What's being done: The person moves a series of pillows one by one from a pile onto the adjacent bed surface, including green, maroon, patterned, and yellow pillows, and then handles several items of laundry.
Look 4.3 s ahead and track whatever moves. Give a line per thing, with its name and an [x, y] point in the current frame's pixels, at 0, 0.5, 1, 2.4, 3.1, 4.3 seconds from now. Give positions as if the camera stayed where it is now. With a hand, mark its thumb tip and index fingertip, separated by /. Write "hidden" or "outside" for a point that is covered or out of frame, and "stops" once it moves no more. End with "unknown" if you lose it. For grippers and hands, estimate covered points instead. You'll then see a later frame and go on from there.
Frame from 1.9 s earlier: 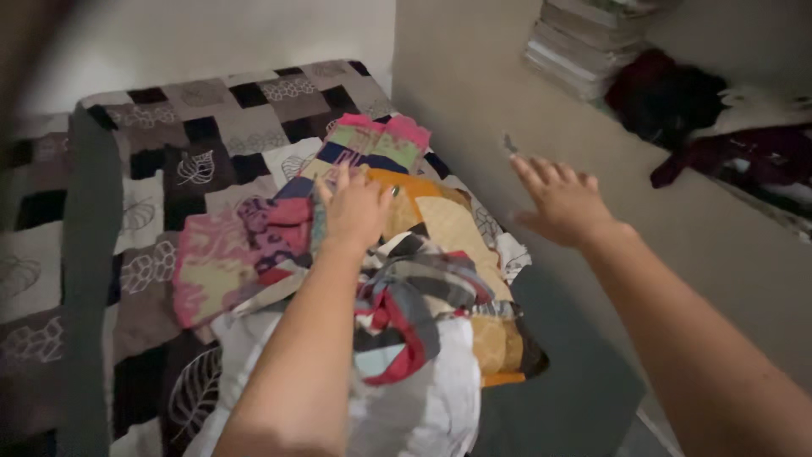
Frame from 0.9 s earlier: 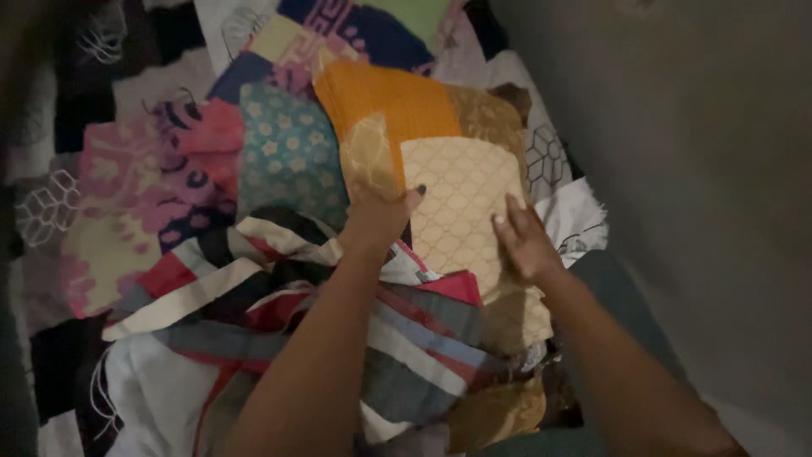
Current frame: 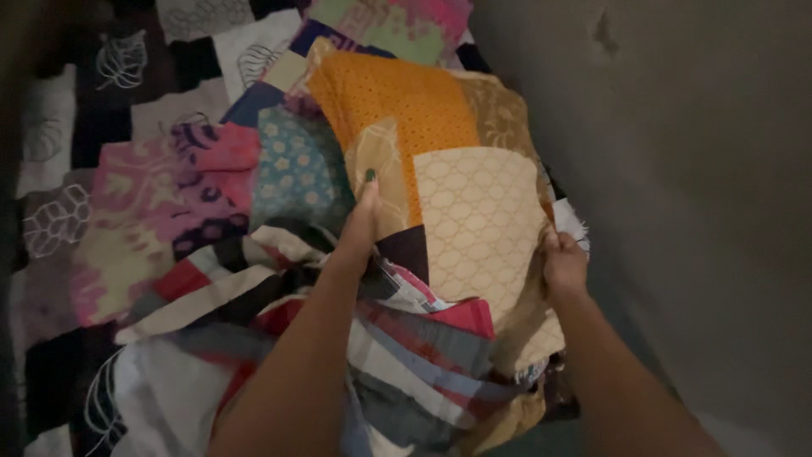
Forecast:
orange and beige patchwork pillow: [463, 222] [414, 124] hidden hidden hidden outside
left hand: [369, 181]/[386, 205] [216, 131]/[279, 142] outside unknown
right hand: [552, 239]/[546, 248] [649, 111]/[642, 123] unknown

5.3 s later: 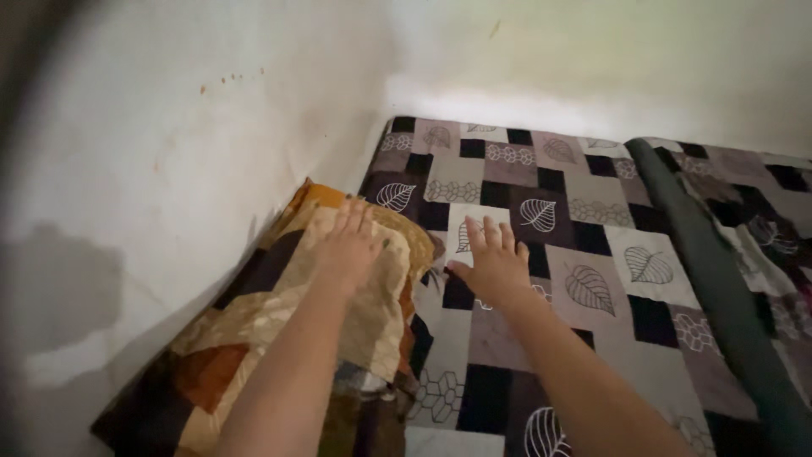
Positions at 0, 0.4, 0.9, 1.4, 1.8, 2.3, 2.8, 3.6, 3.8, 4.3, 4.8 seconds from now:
orange and beige patchwork pillow: [298, 317] [292, 335] stops
left hand: [378, 235]/[368, 204] [452, 228]/[436, 181] [630, 262]/[604, 201] outside/[805, 220] outside outside outside outside outside outside outside
right hand: [452, 266]/[471, 217] [544, 256]/[567, 189] [768, 305]/[809, 215] outside outside outside outside outside outside outside outside

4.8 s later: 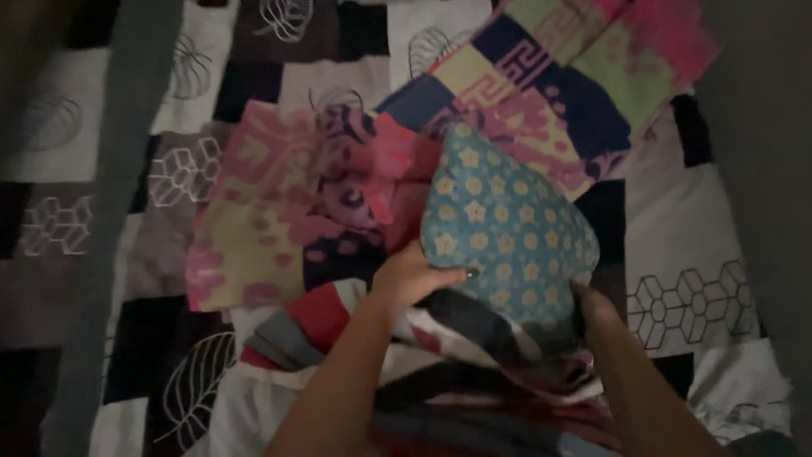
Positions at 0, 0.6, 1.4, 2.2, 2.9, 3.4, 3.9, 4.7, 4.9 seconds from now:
teal floral pillow: [505, 241] [575, 261] hidden hidden hidden hidden hidden outside outside
left hand: [468, 273]/[464, 233] [453, 345]/[441, 311] unknown
right hand: [576, 277]/[560, 288] [712, 270]/[673, 272] unknown

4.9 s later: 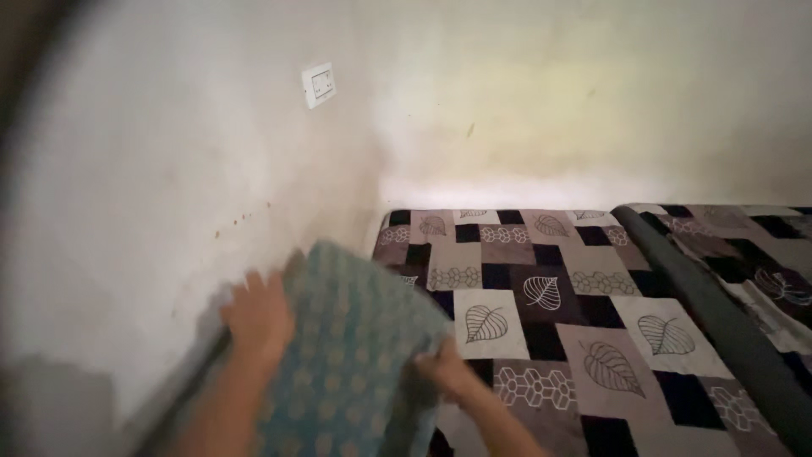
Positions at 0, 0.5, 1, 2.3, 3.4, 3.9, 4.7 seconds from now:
left hand: [281, 301]/[272, 273] [313, 359]/[297, 334] [392, 298]/[380, 256] outside outside outside outside
right hand: [421, 357]/[436, 348] [385, 392]/[405, 345] [531, 362]/[544, 301] outside unknown

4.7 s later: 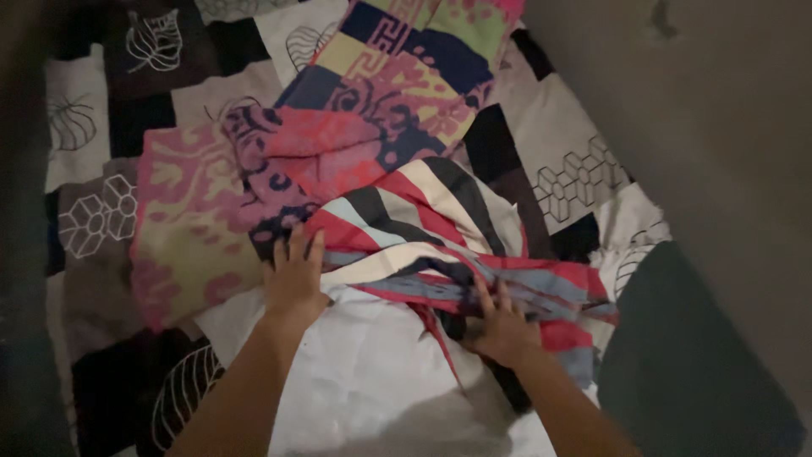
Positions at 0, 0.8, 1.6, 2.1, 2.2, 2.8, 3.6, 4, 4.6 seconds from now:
red, grey and cream striped cloth: [431, 260] [468, 263] [730, 244] outside hidden hidden hidden hidden hidden
left hand: [329, 300]/[316, 229] [425, 300]/[432, 249] [232, 193]/[289, 95] unknown
right hand: [464, 340]/[476, 276] [432, 296]/[449, 267] unknown

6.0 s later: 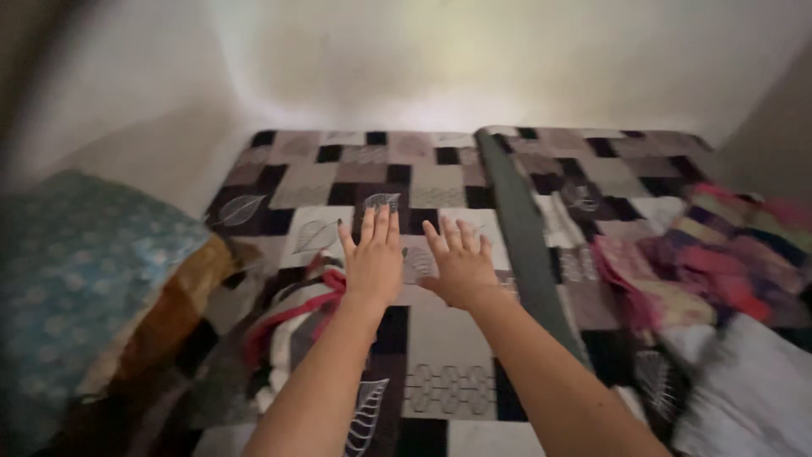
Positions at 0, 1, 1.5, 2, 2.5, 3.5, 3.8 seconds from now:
white cloth: [749, 394] [749, 394] [749, 394] [749, 394] [795, 434] outside outside
left hand: [396, 246]/[391, 210] outside outside [750, 377]/[726, 350] [744, 392]/[694, 345] [774, 410]/[730, 380] [789, 385]/[748, 357]
right hand: [420, 286]/[428, 222] outside outside outside outside outside outside

